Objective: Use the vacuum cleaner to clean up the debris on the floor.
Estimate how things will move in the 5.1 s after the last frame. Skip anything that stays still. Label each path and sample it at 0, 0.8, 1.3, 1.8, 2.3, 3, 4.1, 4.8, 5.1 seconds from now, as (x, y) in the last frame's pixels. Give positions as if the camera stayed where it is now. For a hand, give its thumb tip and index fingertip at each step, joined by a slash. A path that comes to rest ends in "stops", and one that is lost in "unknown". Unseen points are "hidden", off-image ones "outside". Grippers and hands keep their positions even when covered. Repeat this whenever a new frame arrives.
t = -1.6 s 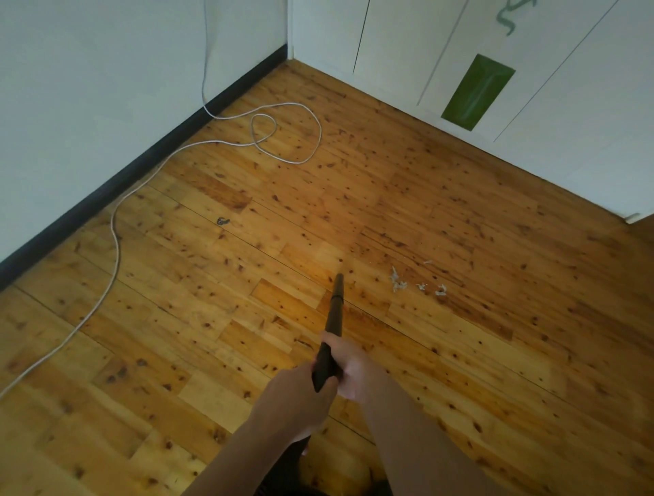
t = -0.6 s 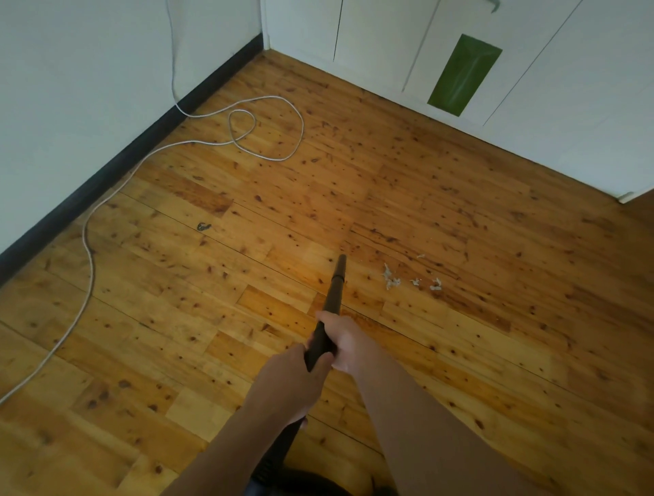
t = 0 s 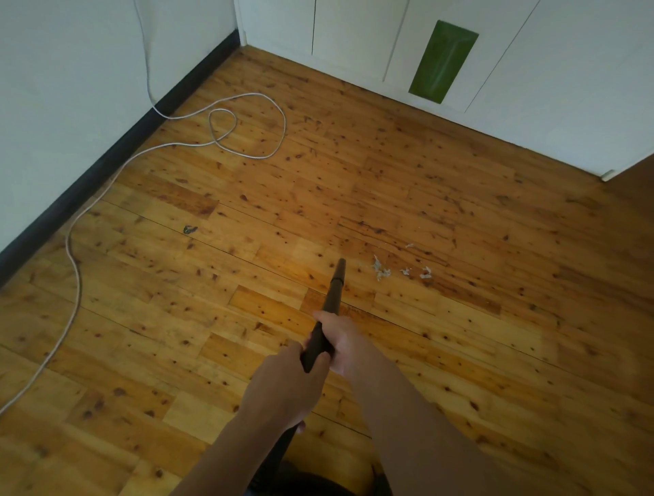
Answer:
black vacuum wand with hose: (331, 307) (327, 327) (360, 334) (397, 339) (411, 327) (448, 318) (552, 343) (587, 348) (553, 321)
left hand: (326, 350)/(311, 371) (333, 377)/(318, 398) (361, 384)/(348, 397) (401, 389)/(387, 397) (426, 377)/(414, 392) (467, 365)/(452, 375) (570, 390)/(558, 395) (610, 396)/(581, 384) (584, 370)/(561, 368)
right hand: (311, 318)/(313, 327) (310, 339)/(311, 348) (338, 341)/(342, 352) (375, 343)/(368, 354) (389, 333)/(382, 343) (425, 323)/(414, 334) (517, 346)/(511, 356) (555, 350)/(540, 358) (528, 329)/(512, 341)

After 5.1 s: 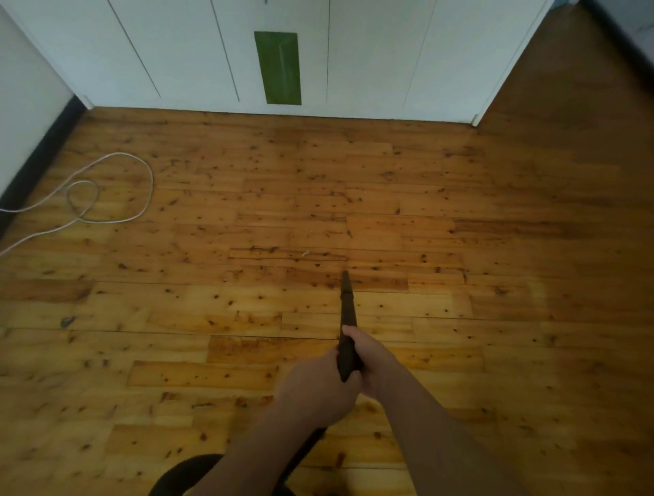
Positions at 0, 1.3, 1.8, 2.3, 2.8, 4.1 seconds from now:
black vacuum wand with hose: (348, 318) (256, 263) (222, 279) (194, 309) (201, 328) (78, 369)
left hand: (361, 367)/(349, 370) (254, 298)/(247, 309) (207, 326)/(199, 340) (179, 350)/(164, 389) (180, 372)/(160, 412) (67, 424)/(66, 460)
right hand: (339, 330)/(330, 347) (254, 277)/(252, 289) (214, 299)/(218, 309) (184, 334)/(187, 340) (184, 349)/(191, 355) (66, 404)/(81, 413)

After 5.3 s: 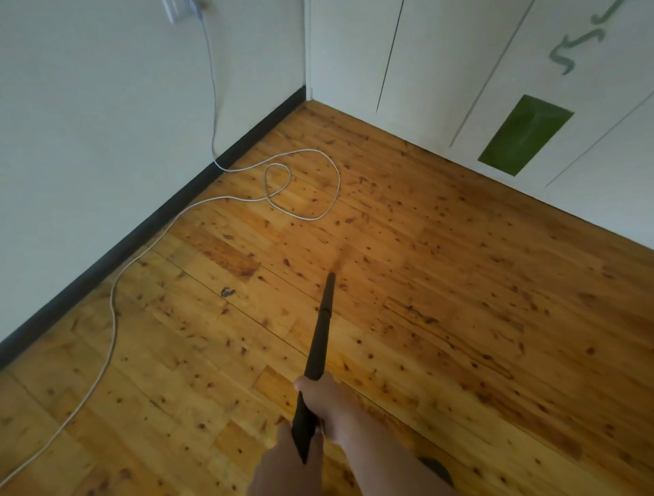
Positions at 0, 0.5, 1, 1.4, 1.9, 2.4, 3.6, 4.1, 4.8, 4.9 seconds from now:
black vacuum wand with hose: (318, 353) (399, 317) hidden hidden hidden hidden outside outside outside outside
left hand: (320, 417)/(302, 436) (400, 374)/(390, 386) unknown
right hand: (294, 386)/(305, 382) (375, 350)/(382, 346) unknown

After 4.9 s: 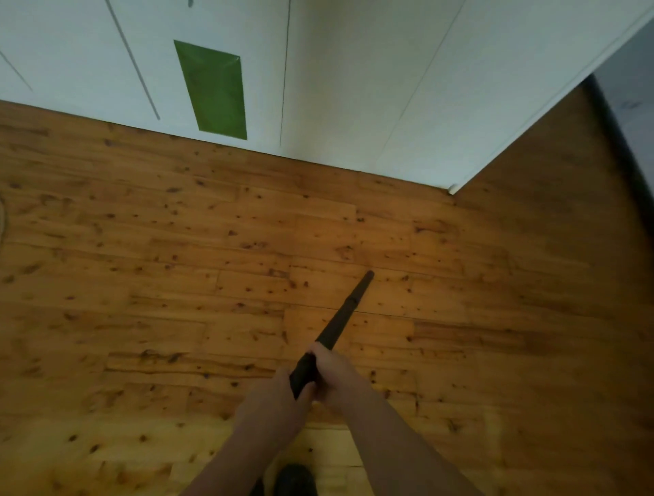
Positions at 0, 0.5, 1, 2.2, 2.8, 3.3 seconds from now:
black vacuum wand with hose: (333, 330) (381, 336) (466, 355) (435, 461) outside outside
left hand: (315, 380)/(297, 387) (364, 381)/(346, 390) (452, 407)/(437, 413) outside outside outside
right hand: (302, 351)/(300, 361) (352, 351)/(346, 361) (431, 371)/(422, 378) (396, 472)/(388, 487) outside outside

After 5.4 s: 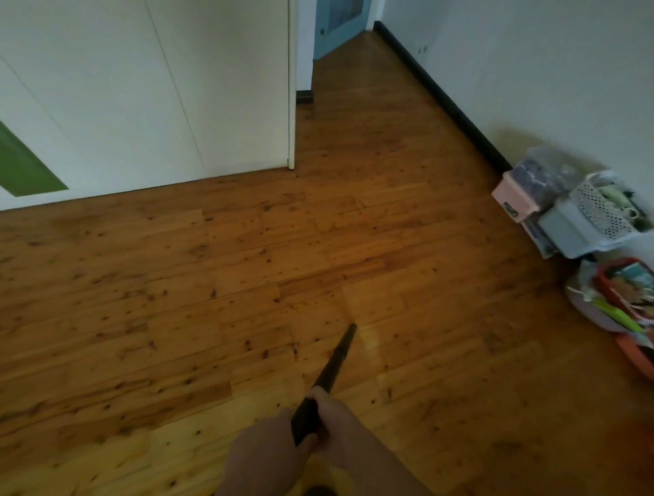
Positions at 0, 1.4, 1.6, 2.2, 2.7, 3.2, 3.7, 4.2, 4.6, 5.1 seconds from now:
black vacuum wand with hose: (326, 379) (222, 272) (171, 267) (61, 281) outside outside outside outside outside outside
left hand: (322, 415)/(302, 412) (210, 308)/(201, 319) (166, 301)/(160, 313) (60, 316)/(55, 331) outside outside outside outside outside outside
right hand: (244, 359)/(236, 371) (212, 290)/(216, 302) (165, 285)/(171, 297) (64, 304)/(73, 312) outside outside outside outside outside outside

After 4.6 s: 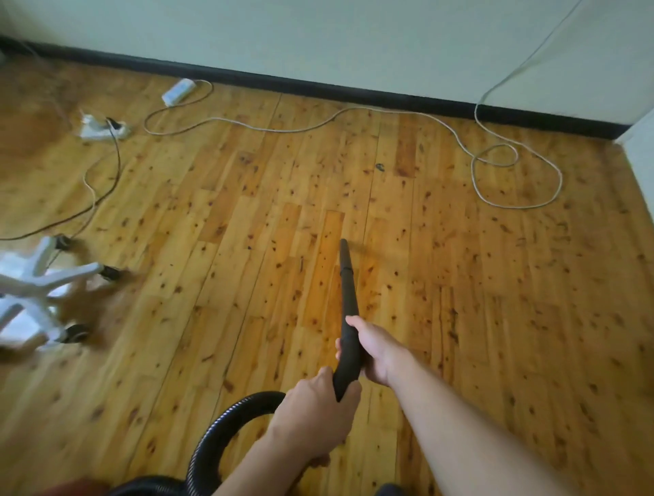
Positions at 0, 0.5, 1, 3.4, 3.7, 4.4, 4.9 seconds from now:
black vacuum wand with hose: (349, 310) (235, 311) (204, 317) hidden (188, 463) (434, 358) (503, 392)
left hand: (355, 377)/(336, 396) (247, 375)/(233, 399) (205, 390)/(200, 395) unknown
right hand: (344, 321)/(340, 335) (241, 322)/(240, 340) (212, 332)/(216, 344) unknown

